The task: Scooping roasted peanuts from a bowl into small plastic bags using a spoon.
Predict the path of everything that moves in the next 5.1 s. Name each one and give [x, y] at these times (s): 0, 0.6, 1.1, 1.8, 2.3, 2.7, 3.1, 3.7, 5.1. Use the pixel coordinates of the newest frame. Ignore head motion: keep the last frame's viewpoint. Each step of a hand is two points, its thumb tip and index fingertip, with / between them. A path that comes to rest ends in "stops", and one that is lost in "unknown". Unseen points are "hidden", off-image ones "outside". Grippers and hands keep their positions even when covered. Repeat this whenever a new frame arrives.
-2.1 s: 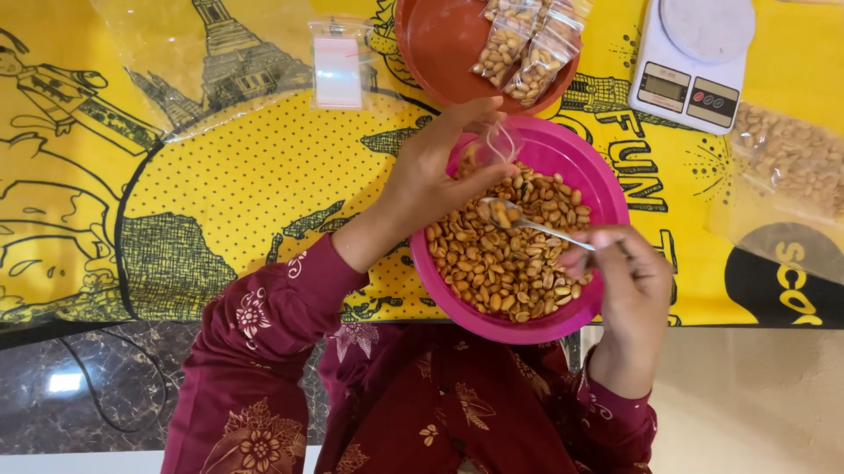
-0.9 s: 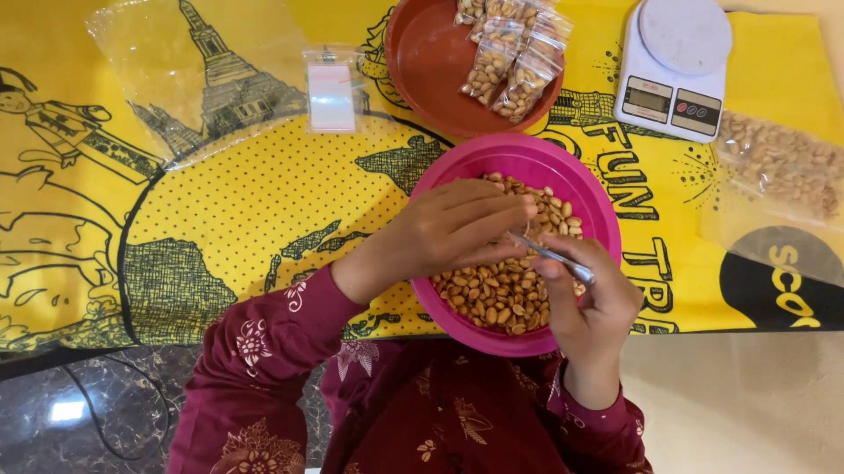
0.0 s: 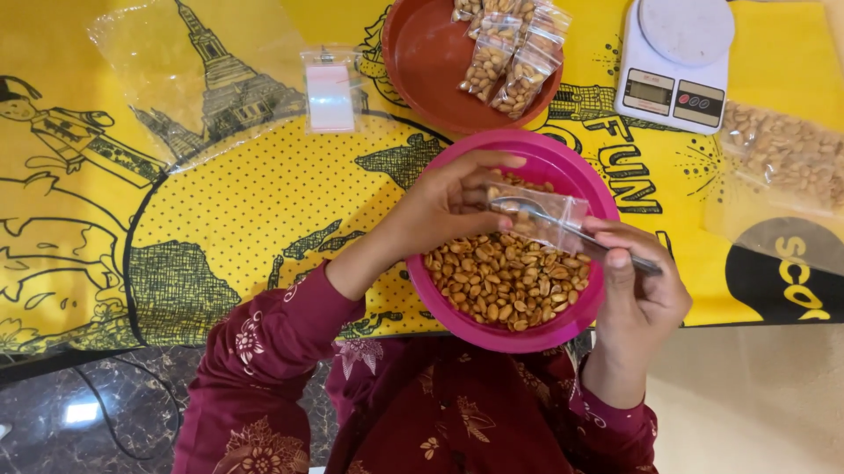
metal spoon: [587, 237] [620, 239] [592, 237] [583, 237] [603, 240] [593, 245] [578, 261] [620, 242] [511, 258]
small clear zip bag: [537, 216] [535, 201] [538, 213] [538, 214] [531, 209] [527, 215] [498, 243] [474, 200] [477, 183]
left hand: [508, 227]/[518, 157] [499, 199]/[512, 162] [501, 205]/[517, 170] [503, 213]/[516, 173] [499, 213]/[511, 172] [502, 212]/[514, 177] [493, 209]/[515, 220] [476, 187]/[477, 191] [469, 167]/[481, 157]
right hand: [622, 249]/[609, 241] [663, 266]/[653, 251] [629, 257]/[624, 248] [611, 258]/[610, 246] [638, 260]/[635, 252] [623, 265]/[621, 256] [606, 277]/[600, 267] [659, 250]/[659, 242] [536, 256]/[523, 229]

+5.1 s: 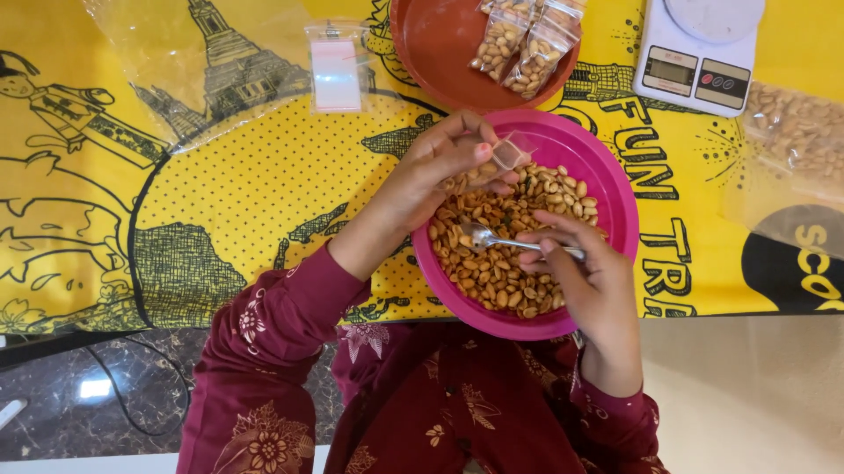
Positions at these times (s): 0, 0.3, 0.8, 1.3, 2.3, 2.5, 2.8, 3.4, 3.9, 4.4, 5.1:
metal spoon: [524, 245] [556, 242] [535, 251] [549, 248] [623, 197] [590, 203] [578, 219] [562, 232] [560, 228] [586, 228] [592, 228]
small clear zip bag: [491, 166] [490, 167] [491, 167] [490, 166] [483, 205] [492, 220] [491, 220] [491, 216] [489, 213] [494, 213] [496, 224]
left hand: [484, 149]/[496, 138] [484, 149]/[495, 139] [485, 149]/[497, 141] [486, 148]/[498, 139] [501, 183]/[509, 184] [507, 194]/[511, 198] [506, 192]/[510, 197] [505, 188]/[510, 198] [504, 187]/[512, 188] [503, 188]/[514, 190] [514, 202]/[519, 202]
right hand: [550, 243]/[538, 215] [587, 240]/[576, 211] [562, 245]/[550, 214] [585, 237]/[587, 201] [665, 179]/[684, 163] [624, 187]/[635, 167] [603, 216]/[605, 196] [594, 248]/[595, 220] [592, 245]/[592, 223] [616, 244]/[625, 217] [628, 240]/[641, 212]

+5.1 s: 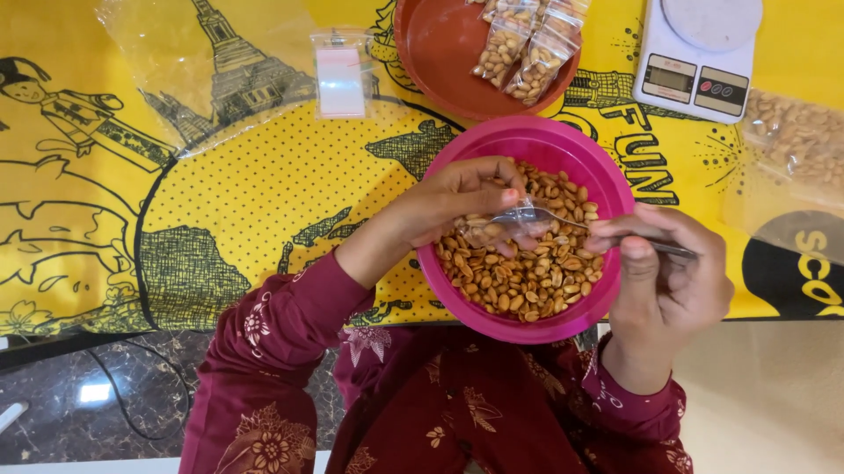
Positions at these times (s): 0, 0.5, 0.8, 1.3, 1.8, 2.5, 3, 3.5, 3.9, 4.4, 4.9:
metal spoon: [593, 229] [564, 239] [586, 235] [578, 227] [555, 252] [531, 254] [637, 226] [596, 204] [600, 211] [596, 224] [637, 220]
small clear zip bag: [498, 225] [501, 226] [501, 227] [500, 220] [501, 191] [501, 189] [496, 192] [496, 200] [499, 203] stops
left hand: [516, 203]/[521, 204] [515, 205]/[522, 201] [515, 207]/[522, 205] [515, 202]/[525, 197] [504, 175]/[520, 158] [504, 176]/[515, 153] [504, 173]/[517, 165] [508, 180]/[521, 175] [510, 185]/[522, 179] stops
right hand: [628, 240]/[641, 213] [601, 244]/[605, 215] [623, 239]/[634, 215] [615, 239]/[618, 212] [579, 244]/[577, 230] [566, 250]/[557, 217] [692, 226]/[717, 199] [632, 214]/[655, 166] [638, 223]/[654, 187] [637, 233]/[644, 212] [687, 246]/[707, 221]

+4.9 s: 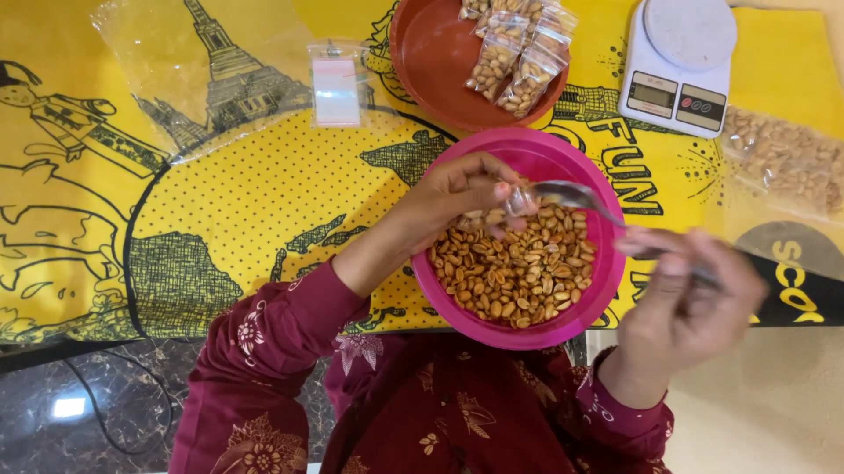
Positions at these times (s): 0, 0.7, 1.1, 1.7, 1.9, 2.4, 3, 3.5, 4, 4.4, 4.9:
metal spoon: [625, 229] [544, 240] [569, 240] [580, 244] [565, 241] [550, 249] [627, 231] [584, 201] [591, 206] [623, 210] [517, 258]
small clear zip bag: [498, 209] [497, 197] [495, 198] [498, 199] [496, 198] [496, 200] [492, 207] [491, 212] [487, 209] [486, 205] [486, 196]
left hand: [506, 195]/[518, 187] [496, 176]/[512, 167] [498, 175]/[511, 168] [503, 185]/[510, 179] [501, 178]/[512, 169] [501, 180]/[513, 170] [502, 188]/[510, 182] [501, 188]/[512, 191] [497, 175]/[519, 188] [494, 174]/[517, 190] [491, 159]/[510, 175]
right hand: [672, 254]/[690, 230] [573, 232]/[555, 216] [607, 224]/[598, 198] [613, 225]/[610, 197] [597, 230]/[588, 201] [579, 233]/[576, 198] [671, 215]/[696, 177] [616, 192]/[631, 149] [626, 218]/[643, 176] [673, 222]/[696, 189] [543, 257]/[535, 224]

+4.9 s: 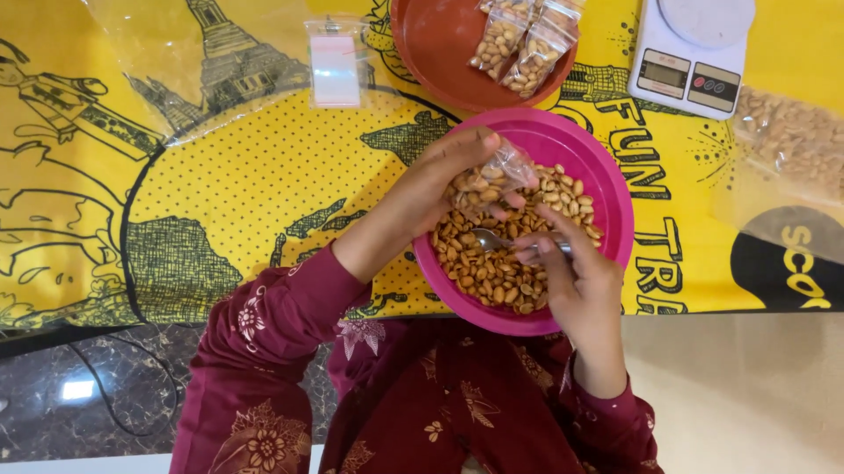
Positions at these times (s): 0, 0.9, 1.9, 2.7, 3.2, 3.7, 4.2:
metal spoon: [522, 245] [630, 198] [565, 203] [579, 209] [632, 228] [586, 214] [546, 207]
small clear zip bag: [491, 180] [494, 190] [490, 192] [491, 194] [491, 192] [498, 201] [503, 202]
left hand: [496, 141]/[516, 159] [505, 162]/[517, 169] [502, 155]/[522, 175] [503, 159]/[521, 174] [513, 193]/[519, 188] [515, 202]/[524, 198] [522, 210]/[531, 190]
right hand: [549, 244]/[542, 210] [686, 205]/[711, 170] [612, 229]/[619, 200] [618, 241]/[628, 217] [664, 218]/[664, 200] [643, 210]/[659, 192] [538, 222]/[545, 206]

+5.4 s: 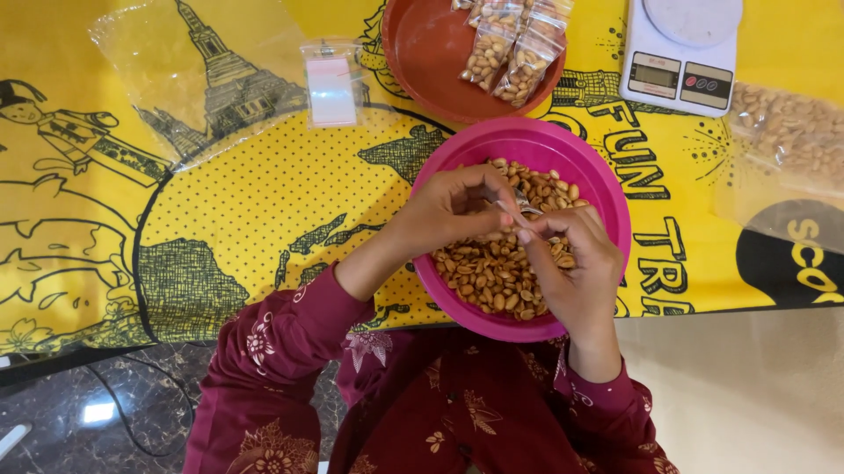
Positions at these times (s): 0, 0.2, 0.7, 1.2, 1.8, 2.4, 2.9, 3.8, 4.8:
left hand: [515, 220]/[520, 201] [513, 217]/[517, 202] [517, 219]/[523, 206] [522, 223]/[531, 211] [519, 230]/[526, 224] [521, 227]/[533, 224] [517, 224]/[524, 219] [519, 217]/[523, 211] [510, 203]/[515, 202]
right hand: [524, 224]/[527, 226] [519, 227]/[524, 224] [527, 225]/[529, 228] [523, 227]/[527, 230] [525, 229]/[526, 231] [522, 229]/[526, 231] [517, 226]/[521, 225] [522, 227]/[524, 227] [500, 241]/[525, 235]

